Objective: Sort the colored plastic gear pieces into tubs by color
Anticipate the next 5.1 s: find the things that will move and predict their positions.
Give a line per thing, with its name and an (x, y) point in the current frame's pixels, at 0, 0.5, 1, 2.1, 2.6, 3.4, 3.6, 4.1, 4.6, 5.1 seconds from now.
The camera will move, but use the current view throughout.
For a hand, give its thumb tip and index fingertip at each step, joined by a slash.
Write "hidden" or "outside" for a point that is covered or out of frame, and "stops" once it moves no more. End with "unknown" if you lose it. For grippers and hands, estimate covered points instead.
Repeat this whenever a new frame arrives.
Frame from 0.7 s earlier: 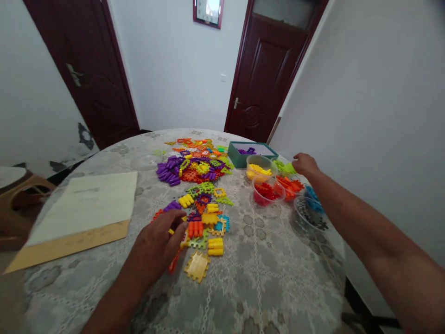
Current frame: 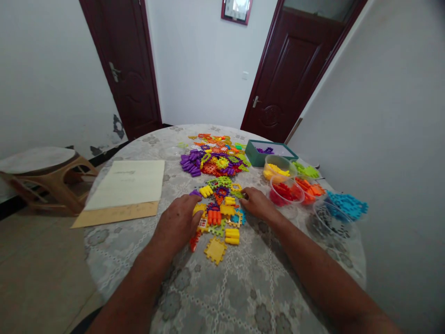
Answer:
small green open gear piece: (238, 194) (244, 189) (293, 161) hidden hidden hidden hidden hidden hidden hidden
yellow square gear tile: (200, 210) (200, 210) (200, 210) (200, 210) (200, 210) (200, 212) (201, 213) (202, 197) (219, 209) (219, 210)
yellow triple-tube piece: (230, 200) (230, 200) (230, 200) (230, 200) (229, 201) (226, 212) (231, 205) (237, 194) (222, 205) (219, 207)
yellow square gear tile: (227, 210) (227, 210) (227, 210) (227, 210) (227, 210) (229, 211) (230, 211) (230, 202) (221, 211) (218, 212)
left hand: (199, 211)/(202, 202) (199, 218)/(205, 208) (199, 215)/(202, 207) (191, 221)/(197, 206) (189, 222)/(194, 207) (195, 220)/(203, 206) (195, 219)/(201, 212) (195, 198)/(199, 203) (219, 211)/(219, 207) (224, 217)/(223, 207)
right hand: (242, 200)/(242, 196) (247, 194)/(247, 199) (295, 167)/(293, 162) (276, 174)/(272, 173) (233, 207)/(228, 201) (233, 217)/(233, 217) (235, 210)/(237, 210) (235, 202)/(235, 202) (225, 213)/(225, 213) (223, 224)/(222, 220)

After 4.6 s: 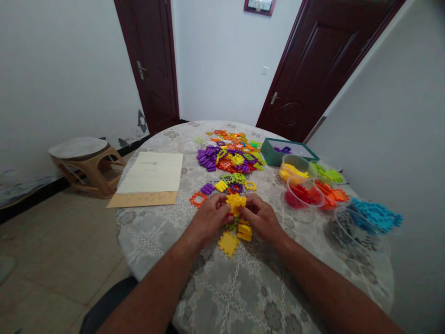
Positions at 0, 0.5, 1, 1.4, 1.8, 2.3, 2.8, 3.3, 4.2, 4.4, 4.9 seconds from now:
yellow square gear tile: (234, 203) (234, 204) (216, 193) (213, 193) (214, 193) (237, 206) (236, 205) (247, 203) hidden hidden hidden
yellow triple-tube piece: (238, 199) (235, 201) (219, 196) (214, 200) (212, 199) hidden hidden hidden hidden hidden hidden
yellow square gear tile: (236, 205) (233, 206) (214, 194) (213, 192) (215, 192) hidden hidden hidden hidden hidden hidden
yellow square gear frame: (248, 216) (248, 216) (248, 216) (248, 217) (249, 210) (241, 204) (237, 206) (246, 204) hidden hidden hidden
left hand: (235, 205)/(235, 201) (240, 211)/(238, 202) (219, 194)/(216, 187) (213, 192)/(213, 185) (217, 204)/(217, 186) (238, 215)/(241, 201) (238, 210)/(237, 198) (242, 214)/(240, 193) (219, 192)/(215, 181) (215, 194)/(216, 184) (209, 210)/(216, 200)
right hand: (240, 208)/(240, 207) (238, 218)/(237, 214) (252, 210)/(247, 206) (249, 226)/(245, 211) (249, 209)/(255, 209) (240, 210)/(243, 205) (238, 207)/(234, 199) (245, 204)/(243, 194) (309, 160)/(316, 151) (309, 156)/(312, 149) (244, 250)/(239, 236)

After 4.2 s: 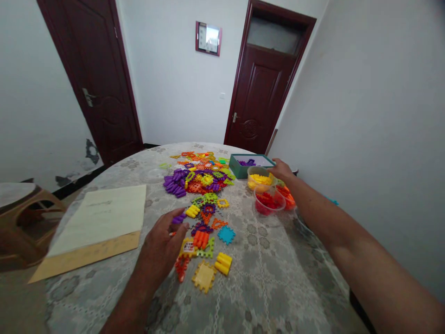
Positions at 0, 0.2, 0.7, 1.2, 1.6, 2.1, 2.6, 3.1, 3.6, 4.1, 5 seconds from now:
yellow triple-tube piece: (223, 263) (223, 263) (224, 264) (225, 221) (221, 217) (216, 213) (218, 236) (211, 240) (212, 232) (217, 232) hidden
yellow triple-tube piece: (192, 212) (192, 212) (192, 212) (192, 212) (192, 213) (204, 211) (208, 223) (198, 236) (206, 231) (211, 229) hidden
yellow lattice gear tile: (188, 247) (188, 247) (188, 247) (188, 245) (188, 243) (188, 241) (184, 233) (193, 234) (203, 232) (209, 229) hidden
left hand: (189, 221)/(185, 210) (184, 224)/(185, 213) (181, 244)/(188, 230) (191, 258)/(195, 246) (192, 258)/(193, 245) (190, 244)/(190, 244) (181, 228)/(187, 229) (197, 238)/(199, 237) (205, 234)/(207, 227) (209, 235)/(209, 223) (170, 222)/(169, 216)
right hand: (269, 170)/(273, 162) (267, 167)/(269, 161) (224, 279)/(217, 264) (217, 215)/(216, 214) (199, 214)/(191, 209) (205, 219)/(204, 209) (208, 230)/(209, 224) (202, 245)/(199, 227) (215, 218)/(205, 221) (210, 223)/(207, 221) unknown

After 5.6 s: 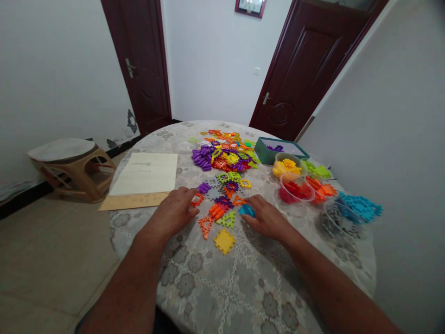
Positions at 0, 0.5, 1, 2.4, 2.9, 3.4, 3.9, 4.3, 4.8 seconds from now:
blue square gear tile: (246, 212) (246, 210) (313, 186) (348, 192) (347, 195) (345, 193) hidden hidden hidden
orange triple-tube piece: (217, 212) (223, 211) hidden (219, 200) (220, 202) (221, 202) (213, 202) (210, 208) (214, 207)
left hand: (196, 208)/(200, 193) (217, 218)/(219, 210) unknown
right hand: (245, 216)/(242, 203) (247, 217)/(243, 202) (314, 193)/(310, 179) (348, 185)/(346, 186) (358, 190)/(349, 190) (356, 193)/(347, 187) (338, 184)/(329, 178) (239, 225)/(232, 218) (232, 226)/(230, 218)

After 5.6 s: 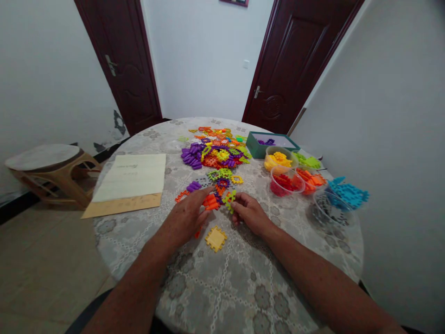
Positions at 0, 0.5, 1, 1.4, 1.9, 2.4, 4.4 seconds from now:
green triangular gear piece: (229, 199) (235, 192) (280, 169) (301, 158) hidden hidden hidden
orange triple-tube piece: (211, 201) (212, 200) (210, 201) (210, 203) (210, 203) (223, 205) hidden
orange square gear frame: (181, 197) (181, 197) (181, 197) (181, 197) (181, 197) (181, 197) (190, 201)
left hand: (208, 210)/(215, 189) (212, 208)/(212, 189) (211, 209)/(211, 192) (211, 210)/(213, 194) (212, 209)/(215, 192) (222, 215)/(227, 190) (185, 209)/(192, 196)
right hand: (230, 203)/(231, 203) (238, 196)/(236, 195) unknown

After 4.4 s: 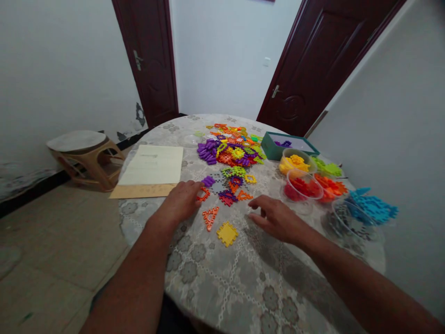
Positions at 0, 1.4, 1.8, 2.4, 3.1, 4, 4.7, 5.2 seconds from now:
yellow square gear tile: (227, 234) (244, 205) (256, 181) (249, 179) (256, 184) hidden hidden hidden
orange square gear frame: (203, 194) (226, 209) (232, 214) (229, 211) (229, 207) (227, 195) (230, 201) (235, 196)
orange triangular gear piece: (210, 217) (227, 212) (234, 216) (231, 213) (230, 211) (227, 203) (228, 206) (232, 199)
orange open triangle gear piece: (244, 196) (244, 196) (244, 196) (244, 196) (244, 196) (244, 196) (248, 193) (234, 195)
left hand: (198, 200)/(206, 189) (220, 216)/(228, 206) (226, 219)/(234, 211) (224, 218)/(225, 208) (225, 212)/(230, 201) (228, 196)/(223, 203) (235, 200)/(231, 202) (235, 204)/(235, 192)
right hand: (251, 215)/(249, 208) (253, 205)/(251, 204) (263, 180)/(261, 175) (251, 181)/(251, 176) (258, 183)/(258, 182) unknown

